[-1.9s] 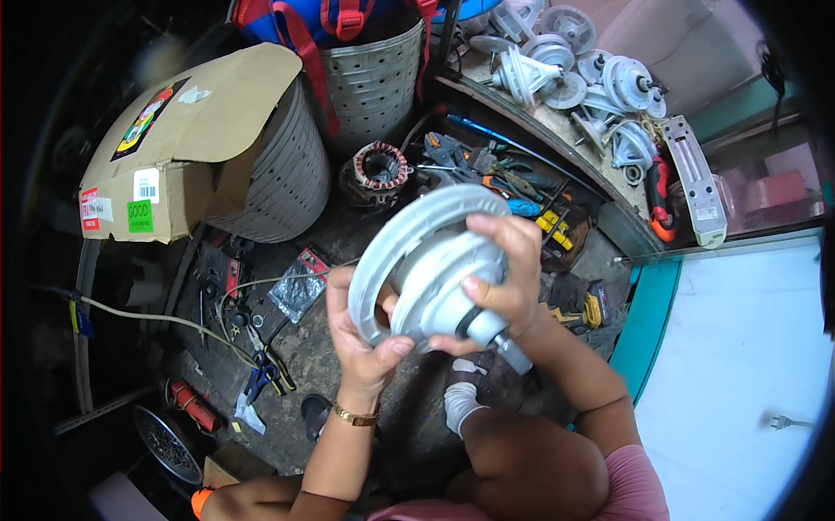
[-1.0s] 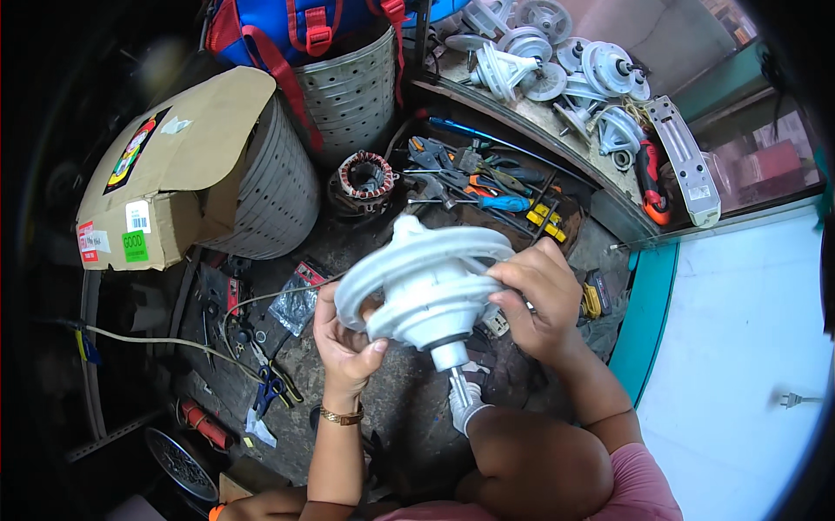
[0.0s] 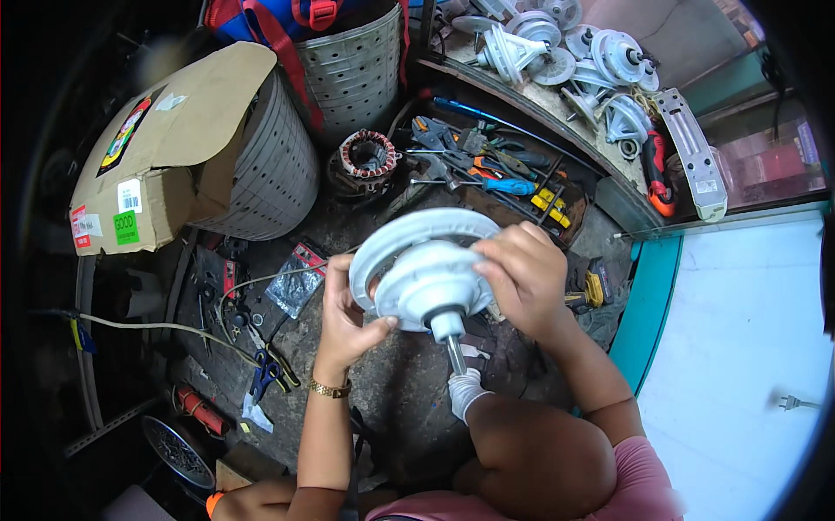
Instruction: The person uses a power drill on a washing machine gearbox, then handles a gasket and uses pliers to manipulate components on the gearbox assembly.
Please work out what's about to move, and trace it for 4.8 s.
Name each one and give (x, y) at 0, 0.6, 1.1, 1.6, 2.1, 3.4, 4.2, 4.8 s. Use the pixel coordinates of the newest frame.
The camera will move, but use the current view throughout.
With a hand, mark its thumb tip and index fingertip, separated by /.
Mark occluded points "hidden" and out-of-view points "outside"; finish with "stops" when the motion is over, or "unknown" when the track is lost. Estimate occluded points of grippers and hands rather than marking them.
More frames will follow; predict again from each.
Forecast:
white gearbox with pulley wheel: (425, 274) (428, 271) (418, 271) (434, 267) (425, 263) (455, 248) (431, 258) (412, 240)
left hand: (394, 316)/(364, 265) (390, 290)/(388, 257) (379, 291)/(377, 257) (392, 298)/(377, 254) (388, 283)/(386, 252) (413, 281)/(403, 245) (386, 270)/(383, 252) (374, 275)/(371, 260)
right hand: (471, 271)/(477, 253) (456, 236)/(455, 232) (458, 235)/(443, 223) (470, 226)/(460, 207) (475, 232)/(471, 200) (495, 238)/(499, 236) (461, 239)/(458, 234) (454, 272)/(451, 247)

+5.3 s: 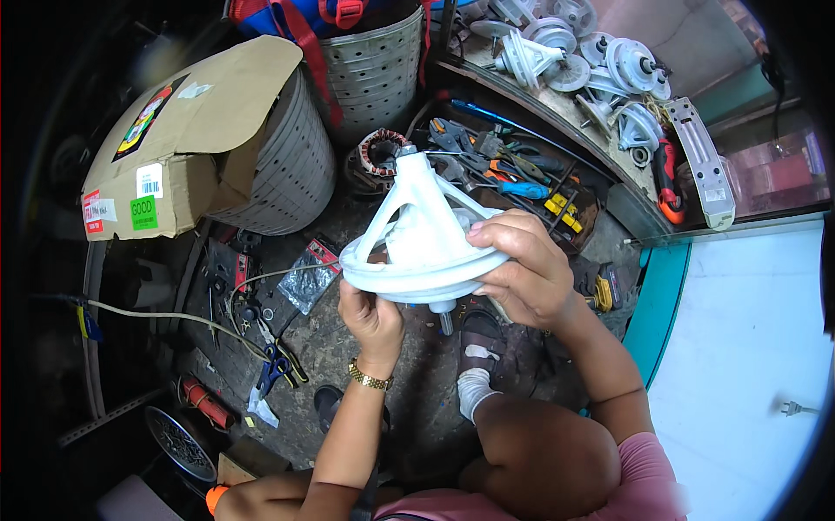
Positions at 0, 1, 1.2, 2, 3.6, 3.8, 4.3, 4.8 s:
white gearbox with pulley wheel: (425, 247) (439, 242) (436, 249) (447, 289) (406, 269) (404, 268) (418, 258) (370, 274)
left hand: (383, 279)/(369, 258) (397, 281)/(396, 255) (398, 282)/(392, 254) (405, 281)/(412, 258) (372, 282)/(364, 267) (367, 283)/(361, 264) (379, 277)/(374, 254) (344, 292)/(335, 273)
right hand: (475, 296)/(484, 271) (473, 269)/(472, 247) (471, 256)/(469, 236) (453, 259)/(450, 258) (442, 286)/(449, 266) (436, 304)/(445, 283) (451, 266)/(458, 247) (449, 266)/(451, 235)

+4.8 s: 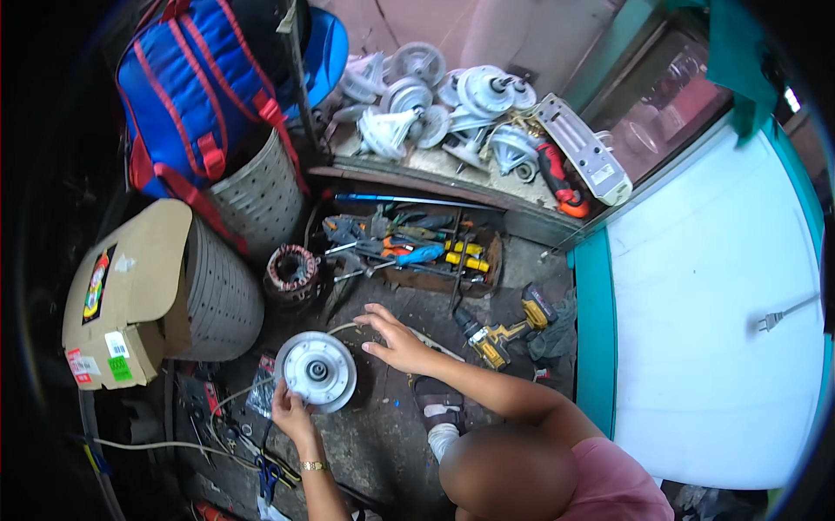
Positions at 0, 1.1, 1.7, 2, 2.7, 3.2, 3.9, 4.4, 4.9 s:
grey-white gearbox with pulley wheel: hidden (612, 159) (602, 147) (598, 143) (500, 124) outside (326, 518) (326, 507) outside
long white slotted panel: (582, 148) (570, 156) stops
left hand: (296, 395)/(284, 380) (337, 382)/(308, 375) (332, 380)/(301, 374) (327, 384)/(295, 380) (433, 257)/(359, 208) (314, 462)/(303, 382) (317, 504)/(365, 471) (317, 498)/(366, 475) (339, 517)/(349, 488)
right hand: (365, 350)/(358, 323) (569, 204)/(580, 182) (592, 142)/(600, 147) (587, 137)/(592, 143) (492, 222)/(501, 209) (439, 483)/(456, 412) (264, 458)/(278, 417) (280, 426)/(290, 389) (336, 463)/(316, 455)

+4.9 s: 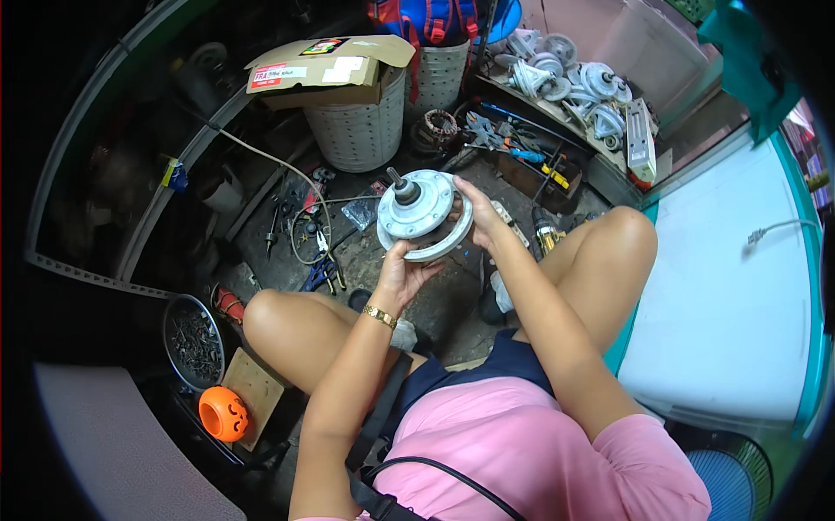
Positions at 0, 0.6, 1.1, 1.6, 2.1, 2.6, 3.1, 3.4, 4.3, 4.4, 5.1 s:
grey-white gearbox with pulley wheel: (423, 214) (412, 273) (436, 259) (419, 258) (399, 244) (394, 246) (414, 234) (403, 238) (386, 243) (386, 243) (385, 252)
dark locking pliers: (480, 125) (480, 125) (480, 125) (480, 125) (480, 125) (480, 125) (485, 122) (490, 92) (423, 210) (429, 211) (429, 251)
left hand: (417, 243)/(435, 232) (407, 289)/(403, 272) (424, 274)/(420, 277) (407, 278)/(395, 290) (396, 247)/(395, 255) (383, 242)/(385, 244) (414, 240)/(410, 237) (405, 242)/(390, 236) (435, 239)/(426, 236) (429, 240)/(422, 238) (369, 252)/(350, 256)
right hand: (461, 175)/(438, 183) (442, 257)/(425, 267) (445, 238)/(445, 247) (419, 236)/(425, 232) (471, 197)/(468, 195) (505, 131)/(506, 131) (485, 122)/(489, 117) (492, 91)/(496, 85) (434, 216)/(427, 215) (437, 230)/(436, 225) (430, 273)/(438, 246)

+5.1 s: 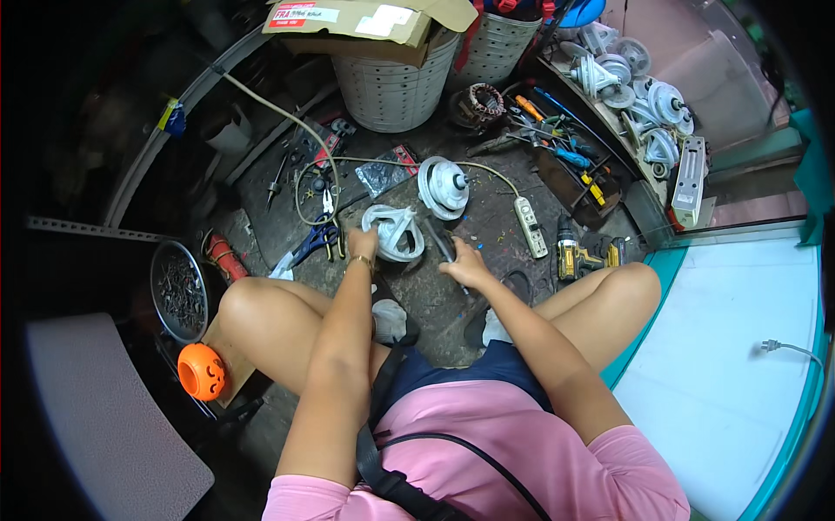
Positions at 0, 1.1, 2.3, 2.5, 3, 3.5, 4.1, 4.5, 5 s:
grey-white gearbox with pulley wheel: (393, 233) (403, 245) (404, 241) (400, 241) (424, 233) (407, 268) (424, 212) (435, 223) (420, 259)
dark locking pliers: (440, 244) (444, 252) (443, 230) (444, 224) (471, 229) (476, 264) (499, 237) (508, 230) (504, 275)
left hand: (375, 231)/(355, 230) (392, 250)/(375, 243) (383, 219)/(377, 225) (380, 213)/(378, 224) (384, 190)/(370, 197) (409, 213)/(406, 221) (364, 204)/(389, 216) (366, 183)/(362, 185) (398, 191)/(395, 208)
right hand: (437, 269)/(451, 240) (441, 273)/(459, 246) (454, 265)/(456, 234) (450, 258)/(451, 224) (478, 266)/(483, 225) (502, 266)/(484, 221) (498, 262)/(513, 212) (507, 264)/(509, 214) (522, 268)/(502, 223)

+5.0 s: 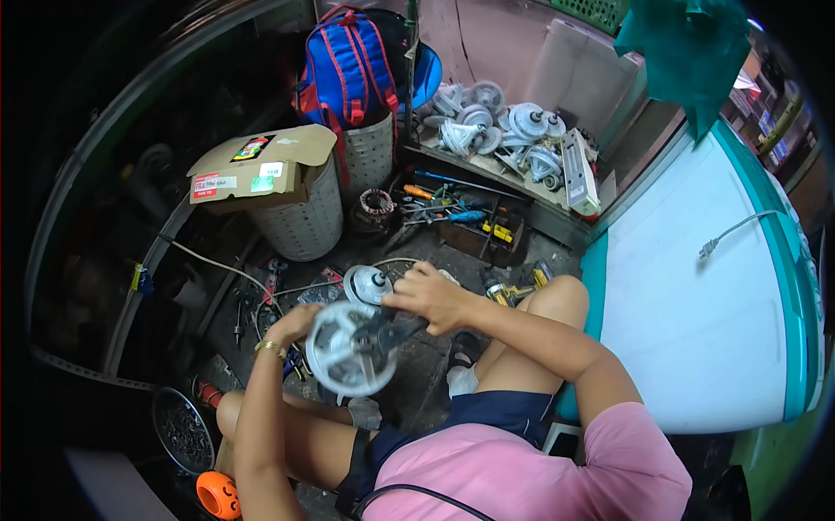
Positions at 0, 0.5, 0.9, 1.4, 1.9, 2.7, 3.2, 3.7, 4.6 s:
grey-white gearbox with pulley wheel: (351, 348) (347, 280) (359, 355) (355, 318) (366, 320) (363, 334) (360, 325) (354, 300) (353, 309)
dark locking pliers: (389, 331) (399, 281) (390, 327) (395, 315) (406, 313) (396, 315) (397, 312) (392, 289) (386, 294)
left hand: (321, 303)/(326, 318) (325, 311)/(318, 302) (348, 294)/(342, 317) (333, 323)/(329, 321) (328, 329)/(332, 330) (314, 291)/(311, 287) (334, 319)/(335, 326) (325, 322)/(339, 330) (320, 307)/(327, 311)
right hand: (425, 323)/(388, 296) (411, 313)/(413, 270) (430, 319)/(390, 296) (420, 332)/(406, 294) (420, 339)/(417, 301) (423, 328)/(402, 294) (424, 326)/(402, 292) (410, 317)/(407, 275) (409, 319)/(398, 281)

